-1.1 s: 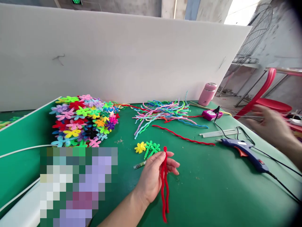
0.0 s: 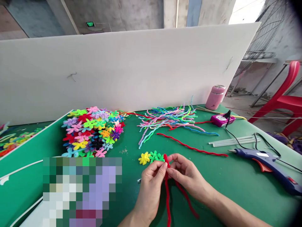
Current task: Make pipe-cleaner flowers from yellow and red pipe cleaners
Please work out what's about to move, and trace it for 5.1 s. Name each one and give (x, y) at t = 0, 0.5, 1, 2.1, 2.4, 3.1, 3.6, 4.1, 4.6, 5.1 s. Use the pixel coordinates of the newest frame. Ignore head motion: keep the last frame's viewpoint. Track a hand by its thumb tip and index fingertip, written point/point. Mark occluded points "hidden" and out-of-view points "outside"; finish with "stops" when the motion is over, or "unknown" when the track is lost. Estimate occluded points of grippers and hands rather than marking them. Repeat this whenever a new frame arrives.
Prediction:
red pipe cleaner: (167, 175) (166, 168) (168, 171) (170, 189) (169, 187) (172, 205) outside (174, 195) (176, 195) (180, 186)
left hand: (167, 164)/(169, 168) (166, 160)/(167, 169) (169, 162)/(172, 168) (170, 168)/(169, 176) (172, 167)/(171, 176) (183, 188)/(177, 197) outside (178, 177)/(176, 184) (179, 183)/(179, 192) (181, 185)/(180, 200)
right hand: (168, 168)/(166, 162) (168, 173)/(168, 163) (171, 173)/(166, 164) (172, 164)/(172, 155) (173, 163)/(171, 158) (183, 187)/(176, 183) outside/(184, 217) (184, 188)/(175, 178) (186, 190)/(176, 183) (186, 191)/(181, 186)

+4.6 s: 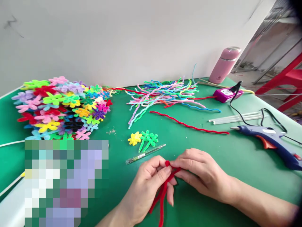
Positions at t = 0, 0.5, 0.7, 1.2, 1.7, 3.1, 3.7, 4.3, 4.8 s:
red pipe cleaner: (167, 180) (172, 170) (170, 167) (173, 171) (181, 185) (167, 183) (167, 188) (166, 184) (166, 188)
left hand: (171, 167)/(171, 176) (174, 169)/(171, 184) (171, 166)/(168, 181) (174, 171)/(171, 187) (180, 179)/(176, 196) (171, 167)/(170, 184) (173, 168)/(171, 185) (174, 167)/(170, 181) (174, 172)/(170, 186)
right hand: (179, 174)/(168, 167) (179, 175)/(174, 171) (182, 171)/(174, 166) (177, 167)/(180, 175) (178, 177)/(180, 180) (178, 175)/(170, 169) (180, 176)/(174, 177) (178, 173)/(172, 166) (178, 178)/(172, 172)

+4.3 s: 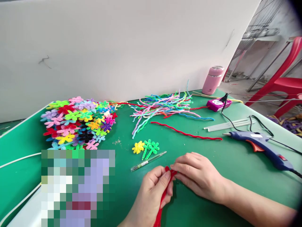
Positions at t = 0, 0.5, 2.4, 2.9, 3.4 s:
red pipe cleaner: (168, 185) (168, 188) (175, 189) (176, 182) (171, 176)
left hand: (174, 169)/(171, 182) (174, 174)/(171, 187) (183, 184)/(175, 197) unknown
right hand: (177, 175)/(172, 169) (177, 179)/(172, 175) (183, 184)/(188, 196) (179, 184)/(190, 197) (174, 174)/(183, 189)

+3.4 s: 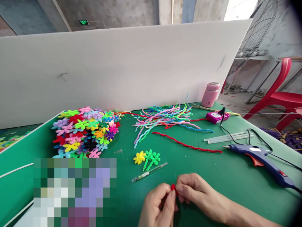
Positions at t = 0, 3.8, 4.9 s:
red pipe cleaner: (173, 188) (181, 178) (180, 186)
right hand: (176, 186)/(185, 203) (183, 175)/(188, 179) (176, 171)/(182, 181)

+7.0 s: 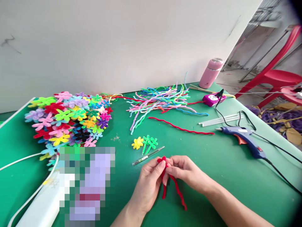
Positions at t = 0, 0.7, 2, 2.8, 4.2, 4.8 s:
red pipe cleaner: (168, 173) (164, 176) (160, 170) (165, 166) (161, 169) (160, 168)
left hand: (166, 162)/(171, 163) (163, 162)/(165, 167) (165, 162)/(164, 171) (168, 166)/(165, 177) (166, 162)/(162, 172) (165, 162)/(162, 172)
right hand: (169, 167)/(169, 175) (168, 160)/(170, 169) (169, 165)/(167, 166) (169, 163)/(173, 168) (170, 167)/(165, 166) (170, 167)/(165, 166)

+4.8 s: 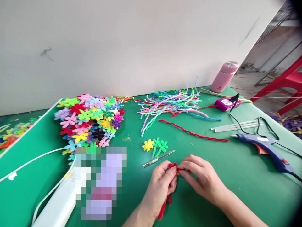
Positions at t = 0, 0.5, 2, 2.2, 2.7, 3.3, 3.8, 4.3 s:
red pipe cleaner: (172, 172) (173, 172) (172, 178) (171, 180) (175, 171) (181, 176) (171, 179) (173, 180)
left hand: (178, 166)/(174, 175) (177, 165)/(174, 176) (177, 167)/(174, 175) (177, 167)/(173, 176) (179, 169)/(176, 181) (180, 179)/(184, 189) (177, 166)/(176, 174) (179, 167)/(176, 177)
right hand: (182, 171)/(178, 170) (182, 172)/(178, 170) (182, 172)/(176, 170) (181, 173)/(177, 171) (182, 172)/(183, 179) (184, 174)/(189, 181) (185, 171)/(179, 162) (184, 171)/(182, 173)

